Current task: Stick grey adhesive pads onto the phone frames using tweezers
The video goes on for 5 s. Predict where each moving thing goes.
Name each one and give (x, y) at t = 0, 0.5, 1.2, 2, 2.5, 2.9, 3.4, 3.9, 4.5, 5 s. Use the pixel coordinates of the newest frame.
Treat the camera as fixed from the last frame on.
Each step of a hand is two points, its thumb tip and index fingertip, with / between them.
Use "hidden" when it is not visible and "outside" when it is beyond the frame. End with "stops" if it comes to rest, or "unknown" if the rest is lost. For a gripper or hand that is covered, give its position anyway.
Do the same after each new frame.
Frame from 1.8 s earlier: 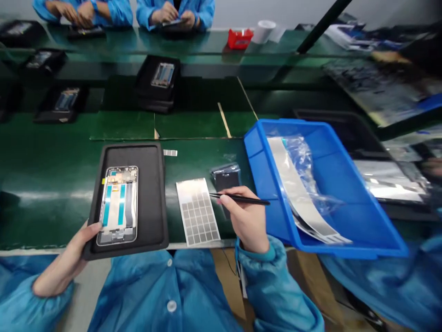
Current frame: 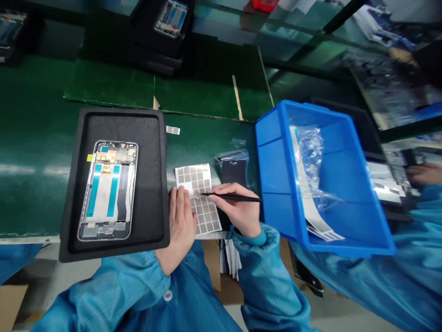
black tweezers: (231, 196) (246, 256) (174, 249) (153, 159) (151, 159) (147, 155) (145, 155) (146, 156) (147, 158) (159, 158)
black tray with phone frame: (117, 183) (117, 183) (117, 183) (138, 186) (133, 187) stops
small grey adhesive pad: (197, 194) (178, 248) (131, 239) (120, 172) (118, 172) (115, 170) (115, 170) (116, 170) (118, 170) (121, 171)
left hand: (191, 212)/(190, 186) (167, 273)/(174, 245) (123, 239)/(128, 241) (86, 191)/(90, 167) (103, 235)/(105, 206) (113, 225)/(113, 211) (102, 194)/(97, 171) (102, 195)/(99, 172) (104, 196)/(103, 170) (110, 199)/(116, 171)
right hand: (209, 195)/(214, 193) (201, 255)/(213, 252) (136, 248)/(145, 246) (118, 162)/(134, 163) (116, 162)/(131, 164) (111, 159)/(129, 161) (113, 160)/(127, 163) (114, 161)/(127, 164) (117, 163)/(128, 165) (127, 160)/(137, 162)

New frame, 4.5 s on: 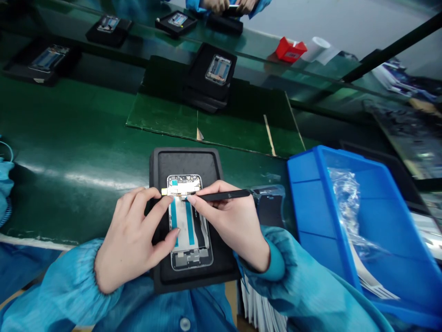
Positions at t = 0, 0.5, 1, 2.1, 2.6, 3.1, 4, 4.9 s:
black tweezers: (218, 196) (235, 200) (241, 209) (278, 224) (321, 252) (287, 246) (253, 231) (320, 254)
black tray with phone frame: (191, 217) (191, 217) (190, 214) (174, 200) (101, 98) (91, 72) stops
sheet of grey adhesive pads: (249, 234) (249, 234) (249, 234) (249, 234) (249, 234) (249, 234) (242, 239) (259, 247)
left hand: (171, 224)/(171, 199) (177, 228)/(180, 200) (173, 237)/(180, 205) (143, 231)/(132, 195) (77, 81)/(75, 82) unknown
right hand: (189, 196)/(196, 198) (200, 196)/(208, 198) (208, 203)/(215, 204) (264, 208)/(255, 207) (299, 236)/(293, 233) (263, 236)/(268, 236) (236, 228)/(237, 227) (280, 245)/(295, 246)

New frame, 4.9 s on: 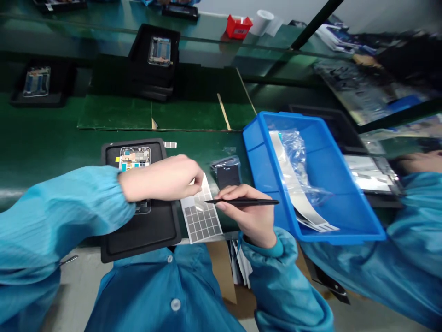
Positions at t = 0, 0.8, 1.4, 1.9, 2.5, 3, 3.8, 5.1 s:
black tweezers: (242, 201) (204, 204) (193, 204) (188, 182) (155, 162) (152, 163) (153, 165) (169, 174)
sheet of grey adhesive pads: (200, 209) (185, 213) stops
small grey adhesive pad: (201, 200) (167, 207) (161, 208) (159, 187) (135, 176) (134, 179) stops
left hand: (196, 186)/(194, 192) (158, 205)/(158, 209) (151, 205)/(152, 208) (132, 211)/(132, 201) (125, 203)/(124, 193) (121, 195)/(120, 183) (121, 195)/(121, 182) (129, 202)/(133, 177)
right hand: (215, 203)/(224, 200) (176, 207)/(186, 203) (165, 207)/(176, 204) (163, 182)/(173, 181) (129, 170)/(143, 170) (131, 170)/(140, 171) (132, 171)/(140, 172) (146, 176)/(154, 176)

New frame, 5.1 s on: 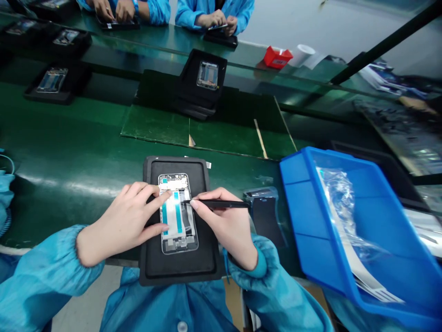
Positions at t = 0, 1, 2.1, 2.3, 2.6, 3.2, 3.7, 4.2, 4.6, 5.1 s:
black tweezers: (218, 203) (243, 224) hidden hidden (272, 240) (250, 245) (248, 245) (258, 247) (293, 263) (257, 253)
black tray with phone frame: (180, 219) (180, 221) (108, 95) (110, 101) stops
sheet of grey adhesive pads: (232, 257) (232, 257) (232, 257) (232, 257) (232, 257) (238, 246) (235, 245) (233, 245) (229, 236) (229, 236)
small grey adhesive pad: hidden hidden hidden hidden hidden hidden hidden (225, 240) (240, 248) (207, 245)
left hand: (166, 223)/(173, 196) (158, 220)/(158, 193) (94, 92)/(90, 89) (112, 78)/(108, 69) (235, 183)/(236, 182) (216, 221)/(225, 213) (218, 220)/(225, 214) (218, 220)/(225, 213) (239, 240)/(233, 237) (202, 235)/(200, 241)
right hand: (192, 200)/(198, 201) (221, 212)/(225, 210) unknown

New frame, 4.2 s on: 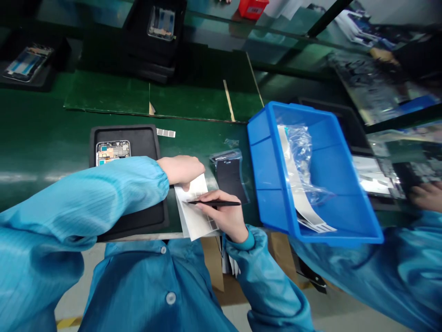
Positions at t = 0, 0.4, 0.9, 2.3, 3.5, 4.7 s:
black tweezers: (215, 203) (232, 208) (194, 204) (139, 152) (139, 155) (143, 150)
sheet of grey adhesive pads: (196, 207) (192, 198) stops
small grey adhesive pad: (185, 202) (186, 203) (149, 205) (108, 164) (110, 164) (112, 165)
left hand: (183, 187)/(191, 180) (186, 197)/(184, 195) (147, 197)/(148, 203) (100, 176)/(103, 168) (102, 176)/(107, 165) (103, 191)/(113, 171)
right hand: (196, 205)/(201, 201) (203, 207)/(213, 204) (166, 207)/(176, 201) (115, 159)/(127, 159) (118, 160)/(126, 161) (118, 154)/(130, 156)

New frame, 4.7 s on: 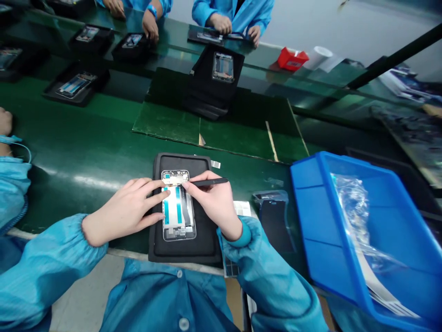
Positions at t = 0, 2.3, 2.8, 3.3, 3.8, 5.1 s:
black tweezers: (205, 183) hidden (265, 242) (263, 249) (263, 248) (265, 259)
black tray with phone frame: (183, 207) (121, 90) (130, 102) stops
sheet of grey adhesive pads: (236, 238) (236, 238) (236, 238) (241, 245) (239, 244) (244, 249)
left hand: (161, 213)/(171, 194) (112, 101)/(105, 100) (232, 202)/(237, 200) (229, 228)/(231, 224) (228, 227)/(231, 224) (214, 242)/(211, 236)

